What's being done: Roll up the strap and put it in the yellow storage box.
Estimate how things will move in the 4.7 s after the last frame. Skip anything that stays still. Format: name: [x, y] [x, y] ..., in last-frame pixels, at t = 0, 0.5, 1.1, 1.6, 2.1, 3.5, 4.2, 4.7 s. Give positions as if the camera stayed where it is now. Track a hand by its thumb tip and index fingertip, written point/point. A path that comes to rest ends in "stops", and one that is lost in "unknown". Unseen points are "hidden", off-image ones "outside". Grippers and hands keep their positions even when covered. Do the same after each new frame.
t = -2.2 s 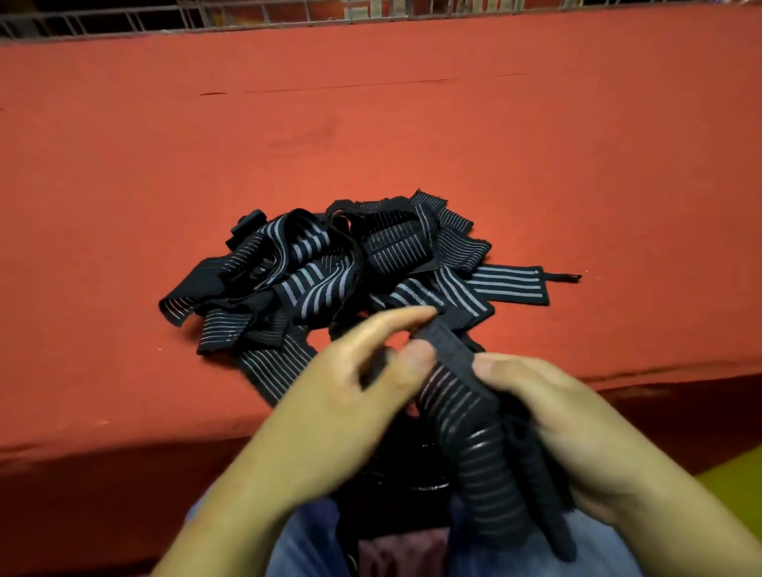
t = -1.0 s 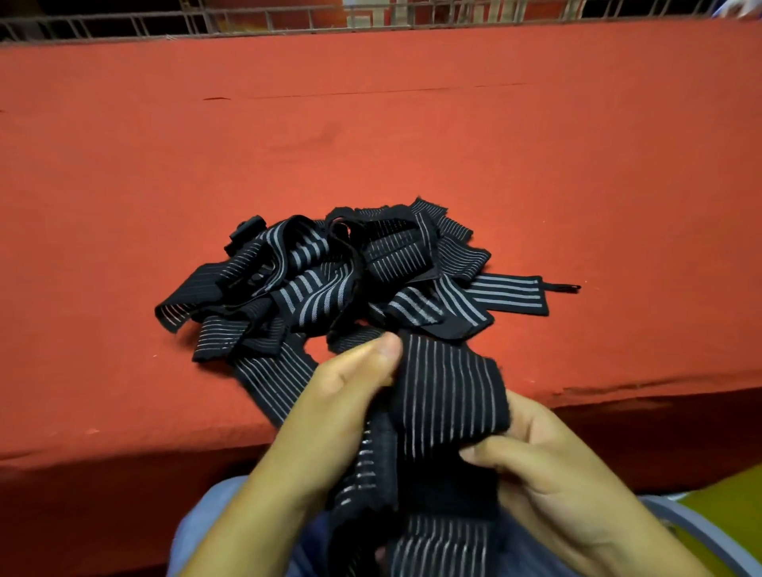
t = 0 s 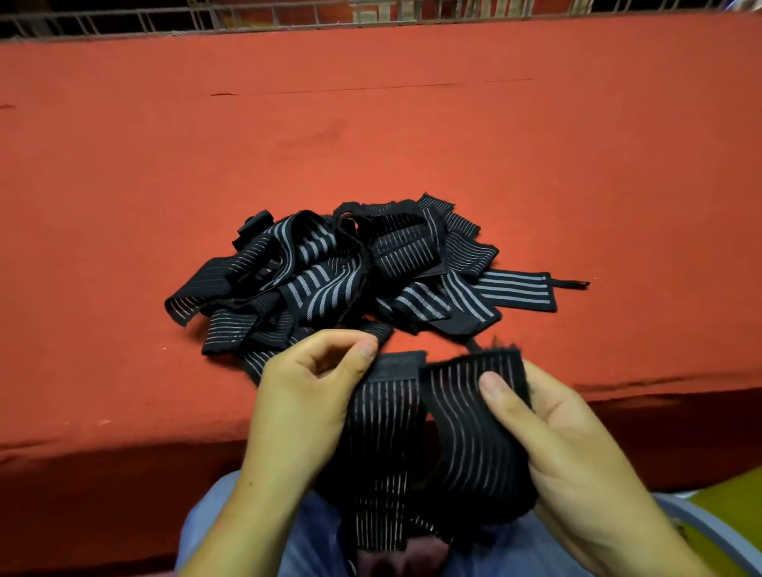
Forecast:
black strap with thin white stripes: [441, 434] [431, 429] [418, 413] [418, 424] [431, 433] [423, 414] [423, 418] [424, 409]
left hand: [370, 345]/[378, 344] [419, 371]/[419, 338] [398, 346]/[430, 336] [410, 350]/[441, 345] [445, 389]/[441, 342] [397, 368]/[419, 353] [402, 380]/[413, 351] [404, 387]/[413, 364]
right hand: [479, 362]/[451, 363] [458, 380]/[425, 360] [433, 371]/[421, 393] [440, 375]/[421, 396] [437, 364]/[422, 385] [455, 371]/[445, 342] [448, 385]/[437, 366] [442, 380]/[437, 363]

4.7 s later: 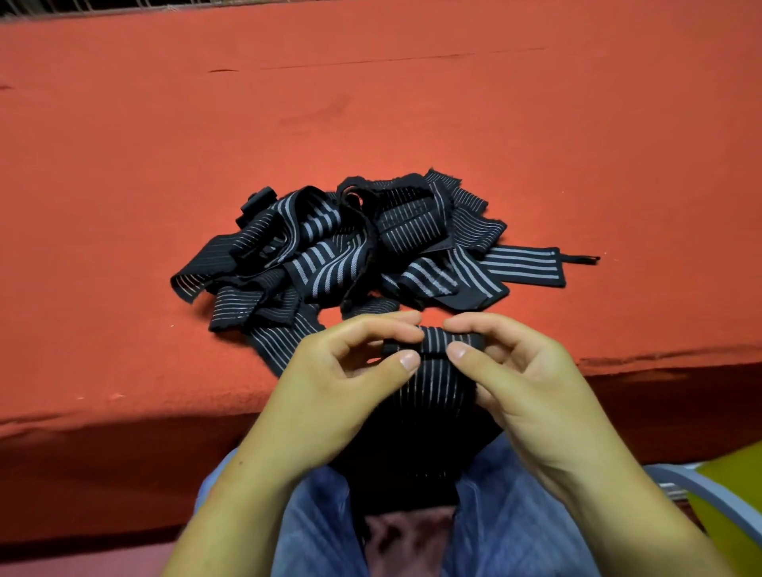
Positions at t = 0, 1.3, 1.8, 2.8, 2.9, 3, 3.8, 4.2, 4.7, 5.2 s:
black strap with thin white stripes: [431, 381] [430, 357] [432, 372] [436, 368] [435, 373] [434, 371] [436, 370] [435, 368] [447, 388] [448, 380]
left hand: [410, 359]/[420, 335] [413, 339]/[411, 290] [410, 353]/[431, 333] [417, 347]/[403, 295] [415, 350]/[410, 299] [412, 352]/[414, 299] [419, 350]/[431, 325] [415, 362]/[427, 315] [423, 381]/[442, 344] [428, 369]/[434, 322]
right hand: [449, 353]/[443, 335] [442, 354]/[419, 317] [445, 363]/[434, 343] [453, 356]/[439, 309] [450, 350]/[437, 314] [446, 355]/[438, 313] [457, 360]/[434, 335] [452, 352]/[454, 289] [454, 332]/[444, 342] [468, 319]/[446, 314]

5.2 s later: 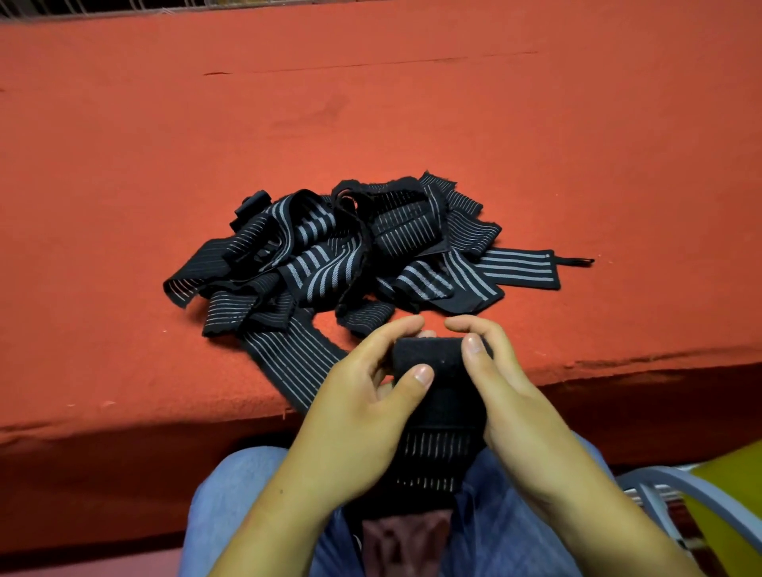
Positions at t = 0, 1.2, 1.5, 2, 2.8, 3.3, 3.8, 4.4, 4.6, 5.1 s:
black strap with thin white stripes: [443, 387] [445, 393] [437, 400] [439, 394] [452, 375] [451, 374] [454, 379] [459, 374] [457, 388] [453, 393]
left hand: [423, 375]/[429, 328] [422, 381]/[430, 343] [421, 362]/[434, 347] [423, 368]/[428, 337] [426, 393]/[419, 333] [428, 378]/[437, 370] [446, 397]/[446, 361] [434, 376]/[442, 375] [437, 402]/[448, 352] [436, 375]/[444, 358]
right hand: [463, 325]/[440, 320] [455, 343]/[434, 350] [453, 363]/[435, 353] [447, 359]/[439, 340] [459, 354]/[439, 348] [452, 355]/[429, 354] [459, 338]/[419, 345] [468, 338]/[430, 346] [466, 336]/[426, 352] [456, 349]/[421, 370]

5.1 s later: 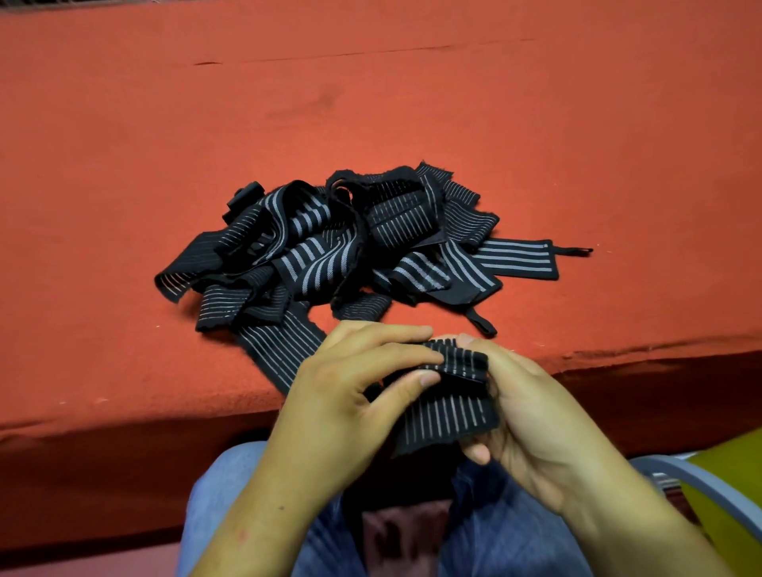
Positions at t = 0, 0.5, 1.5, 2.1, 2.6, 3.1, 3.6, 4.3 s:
black strap with thin white stripes: [449, 387] [422, 398] [421, 359] [433, 347] [521, 352] outside outside outside
left hand: [432, 368]/[440, 351] [402, 338]/[404, 324] [415, 372]/[415, 324] [429, 354]/[424, 318] [501, 387]/[531, 315] outside outside outside
right hand: [452, 342]/[417, 363] [437, 373]/[403, 383] [437, 358]/[416, 342] [440, 377]/[442, 322] [520, 382]/[537, 334] outside outside outside

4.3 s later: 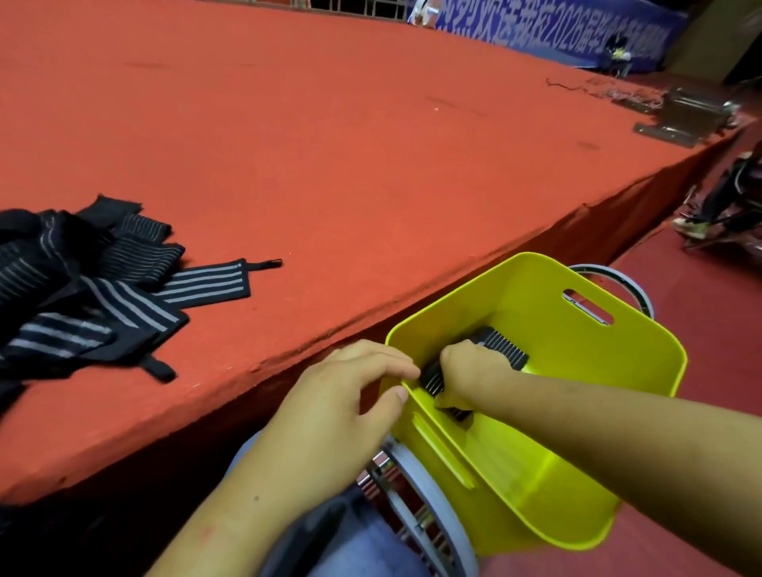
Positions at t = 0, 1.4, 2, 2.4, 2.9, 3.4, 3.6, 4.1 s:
black strap with thin white stripes: outside outside outside outside [24, 465] [93, 430] [84, 433] [137, 451]
left hand: [401, 388]/[422, 376] outside outside outside outside outside outside outside
right hand: [445, 398]/[453, 373] [1, 477]/[8, 454] outside outside [35, 477]/[13, 479] [49, 401]/[55, 426] [53, 422]/[30, 425] [38, 397]/outside

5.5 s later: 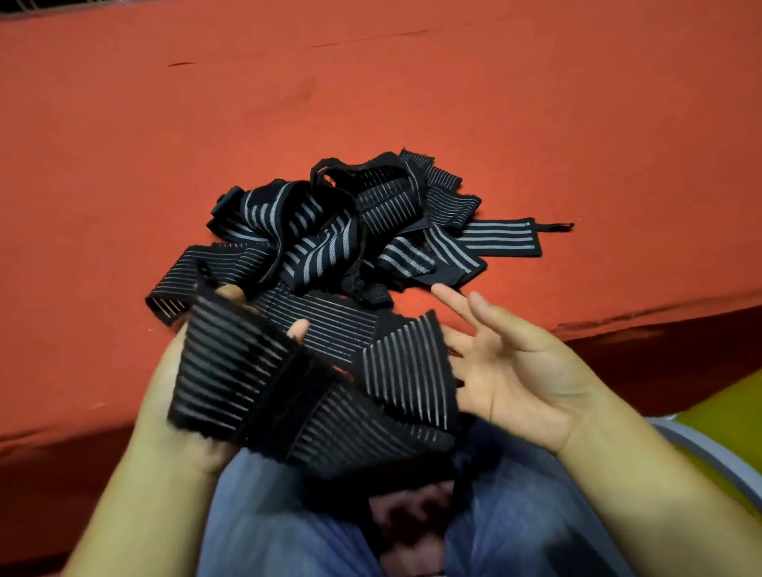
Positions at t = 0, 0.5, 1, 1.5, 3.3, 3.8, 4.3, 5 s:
black strap with thin white stripes: [321, 399] [337, 412] [353, 425] [409, 340] hidden [349, 335] [369, 368] [370, 358]
right hand: [461, 312]/[422, 280] [375, 403]/[352, 325] [411, 454]/[386, 464] [431, 314]/[408, 290] unknown

